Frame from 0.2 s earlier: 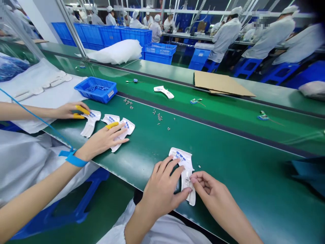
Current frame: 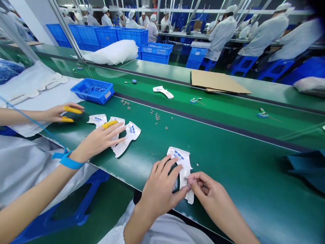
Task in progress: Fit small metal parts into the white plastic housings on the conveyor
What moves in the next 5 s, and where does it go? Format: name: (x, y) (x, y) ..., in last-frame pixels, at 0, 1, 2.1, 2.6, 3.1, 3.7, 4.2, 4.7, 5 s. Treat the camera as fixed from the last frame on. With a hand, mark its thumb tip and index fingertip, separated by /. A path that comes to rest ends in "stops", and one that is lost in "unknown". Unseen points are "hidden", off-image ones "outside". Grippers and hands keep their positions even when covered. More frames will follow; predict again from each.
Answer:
white plastic housing with blue print: (184, 170) (188, 167) (180, 89) (185, 81) stops
white plastic housing with blue print: (128, 137) (128, 137) (129, 133) (156, 151) (165, 158) (179, 168) (181, 172) stops
left hand: (188, 187)/(185, 168) (186, 186)/(184, 167) (135, 150)/(134, 138) (154, 168)/(159, 158) unknown
right hand: (188, 178)/(188, 183) (191, 176)/(191, 177) (172, 100)/(170, 103) (167, 116)/(167, 114) (183, 127)/(179, 127) (180, 171)/(174, 161) (184, 177)/(178, 164) (184, 181)/(178, 168) (184, 179)/(179, 168)

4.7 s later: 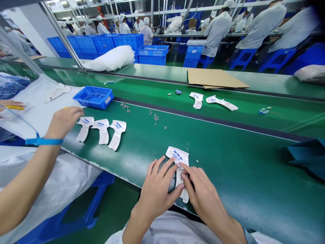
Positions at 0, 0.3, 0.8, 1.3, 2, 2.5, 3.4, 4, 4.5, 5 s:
white plastic housing with blue print: (180, 168) (181, 168) (181, 169) (182, 165) (186, 161) (194, 164) (194, 164) (185, 164) stops
left hand: (181, 184)/(181, 165) (181, 184)/(181, 165) (167, 162)/(170, 152) (184, 189)/(184, 177) (176, 172)/(175, 162) (154, 123)/(155, 126) (191, 174)/(187, 164) (179, 184)/(182, 169) (181, 188)/(182, 170) (181, 188)/(182, 170)
right hand: (183, 177)/(177, 166) (184, 176)/(178, 165) (194, 169)/(187, 162) (191, 179)/(187, 172) (187, 181)/(184, 174) (193, 179)/(184, 174) (194, 170)/(185, 173) (186, 173)/(185, 180) (184, 172)/(182, 177) (185, 172)/(185, 180)

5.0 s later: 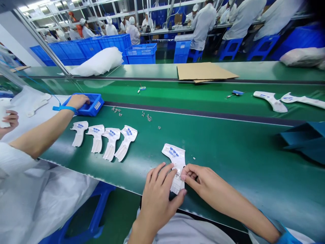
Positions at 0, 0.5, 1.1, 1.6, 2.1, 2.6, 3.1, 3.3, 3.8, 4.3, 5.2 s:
white plastic housing with blue print: (177, 165) (174, 163) (172, 164) (168, 159) (219, 138) (300, 105) stops
white plastic housing with blue print: (127, 140) (127, 140) (127, 140) (127, 140) (127, 140) (127, 140) (127, 140) (127, 139) (127, 135) (148, 149) (189, 168)
white plastic housing with blue print: (111, 142) (111, 142) (111, 142) (111, 142) (111, 142) (111, 142) (111, 142) (111, 142) (111, 142) (118, 162) (121, 158)
left hand: (180, 189)/(179, 171) (182, 191)/(179, 172) (178, 185)/(175, 167) (180, 187)/(175, 166) (118, 119)/(117, 116) (120, 114)/(117, 113) (152, 138)/(155, 137) (142, 134)/(144, 134) (136, 144)/(136, 137) (151, 174)/(155, 159) (206, 197)/(198, 178)
right hand: (182, 173)/(183, 181) (180, 173)/(182, 178) (174, 175)/(170, 169) (174, 173)/(170, 169) unknown

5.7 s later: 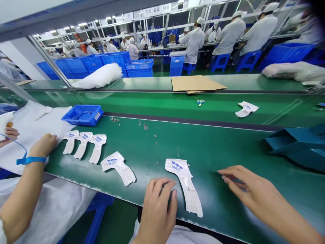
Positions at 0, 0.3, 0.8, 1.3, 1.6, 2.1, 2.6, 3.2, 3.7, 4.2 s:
left hand: (171, 193)/(178, 183) (181, 197)/(187, 184) (183, 196)/(188, 183) (184, 197)/(187, 185) (185, 196)/(188, 184) (185, 197)/(189, 186) (154, 164)/(157, 163) (185, 187)/(191, 187) (192, 200)/(192, 185) (194, 203)/(191, 181)
right hand: (223, 178)/(217, 176) (200, 187)/(199, 191) (189, 189)/(188, 193) (189, 190)/(185, 189) (189, 188)/(184, 186) (188, 185)/(185, 179) (194, 180)/(192, 183) (187, 179)/(188, 189) (194, 188)/(195, 194) (193, 185)/(195, 192)

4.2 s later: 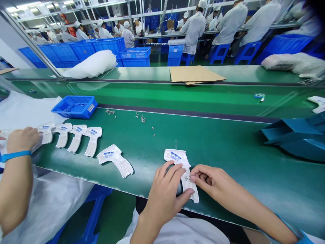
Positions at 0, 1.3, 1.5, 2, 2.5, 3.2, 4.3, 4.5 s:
white plastic housing with blue print: (184, 171) (218, 120) (227, 108) stops
white plastic housing with blue print: (116, 159) (121, 169) (143, 182) (143, 182) (143, 182) (142, 178) (146, 172) (146, 173)
left hand: (191, 192)/(189, 172) (140, 172)/(140, 161) (130, 149)/(133, 142) (124, 120)/(120, 117) (153, 147)/(155, 143) (152, 192)/(148, 170) stops

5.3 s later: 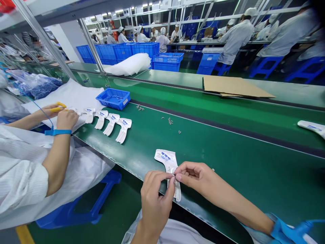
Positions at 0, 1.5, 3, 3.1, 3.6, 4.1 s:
white plastic housing with blue print: (171, 168) (169, 170) (232, 108) (239, 106) (291, 107) (291, 107)
bunch of small metal parts: (140, 108) (140, 108) (143, 115) (149, 124) (163, 146) (162, 147)
left hand: (170, 178)/(174, 178) (175, 188)/(173, 171) (149, 114)/(146, 112) (153, 120)/(150, 119) (165, 142)/(167, 136) (165, 136)/(167, 132)
right hand: (174, 174)/(173, 177) (182, 179)/(183, 182) (228, 114)/(232, 110) (223, 117)/(225, 113) (168, 143)/(166, 142) (166, 137)/(165, 136)

